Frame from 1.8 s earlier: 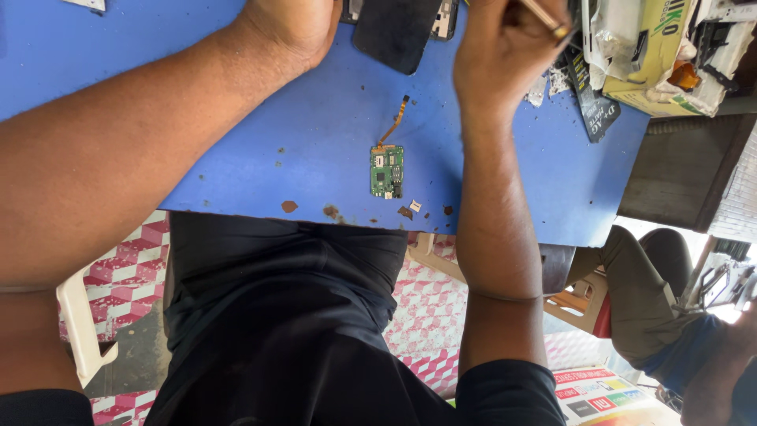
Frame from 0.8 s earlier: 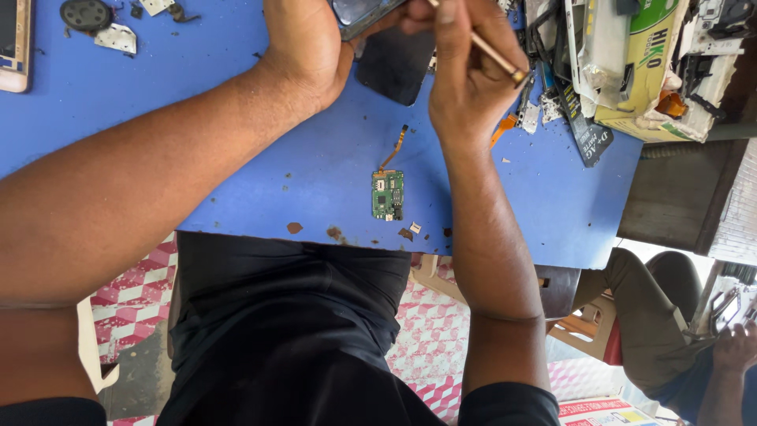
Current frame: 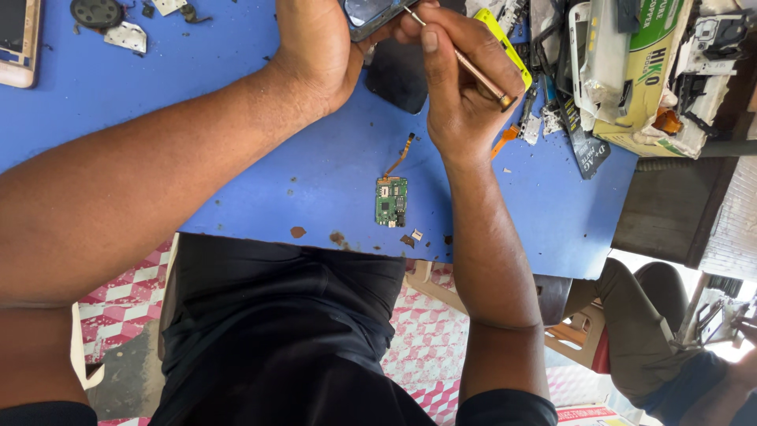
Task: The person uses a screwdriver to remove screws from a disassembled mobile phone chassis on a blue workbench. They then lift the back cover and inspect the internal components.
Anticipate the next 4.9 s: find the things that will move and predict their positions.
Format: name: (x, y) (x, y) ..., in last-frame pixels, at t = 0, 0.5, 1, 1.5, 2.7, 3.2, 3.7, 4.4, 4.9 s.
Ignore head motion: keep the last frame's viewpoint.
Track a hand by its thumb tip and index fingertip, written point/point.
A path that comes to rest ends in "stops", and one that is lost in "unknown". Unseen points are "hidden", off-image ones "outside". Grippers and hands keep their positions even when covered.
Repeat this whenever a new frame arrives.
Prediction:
copper-coloured screwdriver: (457, 54) (467, 54) (463, 57) (487, 47) (454, 74) (428, 72) (463, 57) (469, 50) (439, 74)
right hand: (431, 31)/(430, 9) (442, 30)/(440, 7) (444, 29)/(440, 7) (452, 27)/(449, 4) (422, 48)/(415, 28) (407, 47)/(400, 29) (425, 37)/(417, 19) (428, 29)/(419, 12) (421, 31)/(413, 15)

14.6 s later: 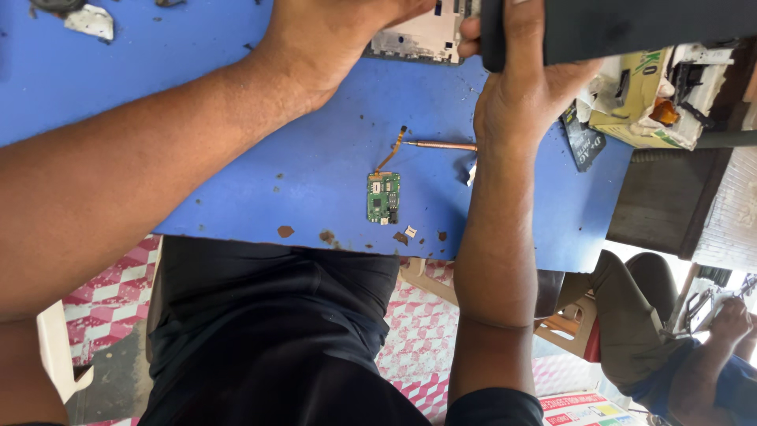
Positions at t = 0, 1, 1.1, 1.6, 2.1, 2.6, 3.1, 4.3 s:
thin black cover sheet: (621, 24) (652, 66) (653, 68) (638, 77) (630, 69) (566, 82) (500, 93) (482, 93)
left hand: outside (443, 8)/(449, 1) (441, 7)/outside (441, 9)/outside (426, 6)/outside (426, 7)/(448, 0) outside/(445, 2) (434, 5)/(427, 19)
right hand: outside outside outside outside/(527, 1) (514, 4)/(529, 5) outside (504, 3)/outside outside

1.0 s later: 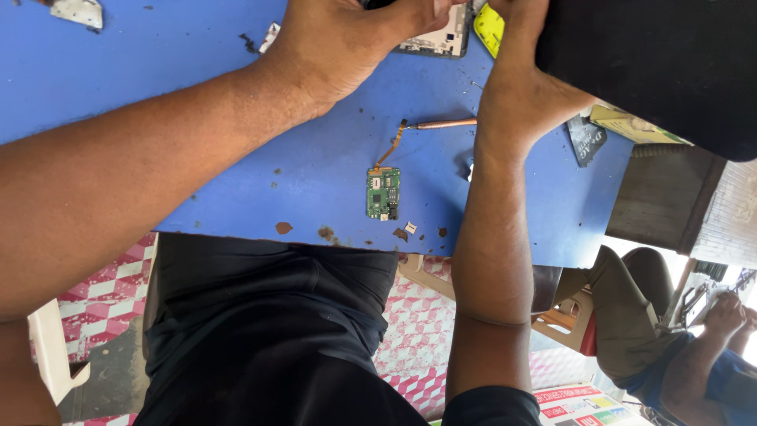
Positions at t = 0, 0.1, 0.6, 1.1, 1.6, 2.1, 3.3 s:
thin black cover sheet: (656, 65) (658, 67) (641, 75) (633, 67) (568, 80) (501, 91) (482, 91)
left hand: (444, 3)/outside (441, 2)/outside (441, 4)/outside (426, 1)/outside (425, 2)/outside outside outside/(426, 14)

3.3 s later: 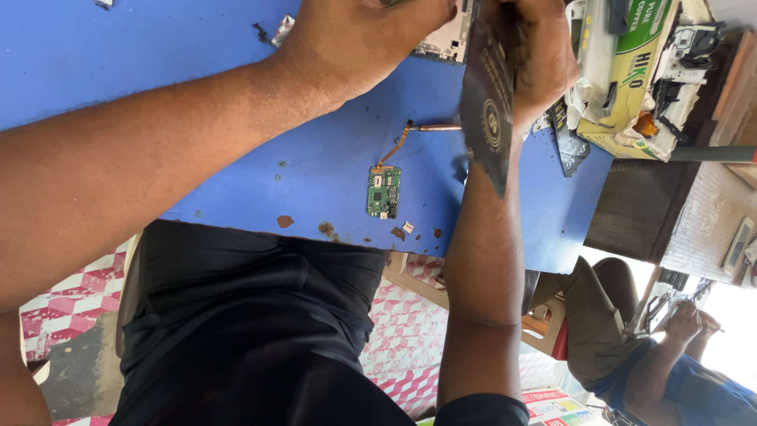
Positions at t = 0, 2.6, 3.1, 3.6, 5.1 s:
thin black cover sheet: (488, 95) (521, 50) (615, 19) (612, 24) (556, 30)
right hand: outside outside/(477, 7) outside outside outside

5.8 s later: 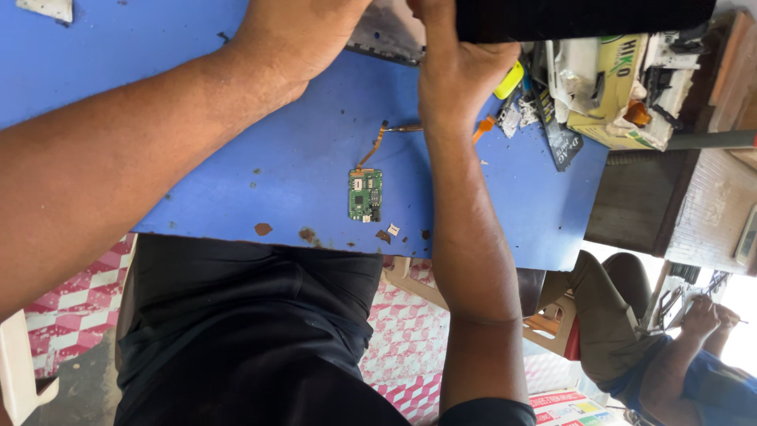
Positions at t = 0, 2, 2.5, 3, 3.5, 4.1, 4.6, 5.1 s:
thin black cover sheet: (582, 18) (604, 11) (621, 10) (618, 24) (568, 37) (521, 31) (605, 34) (540, 34)

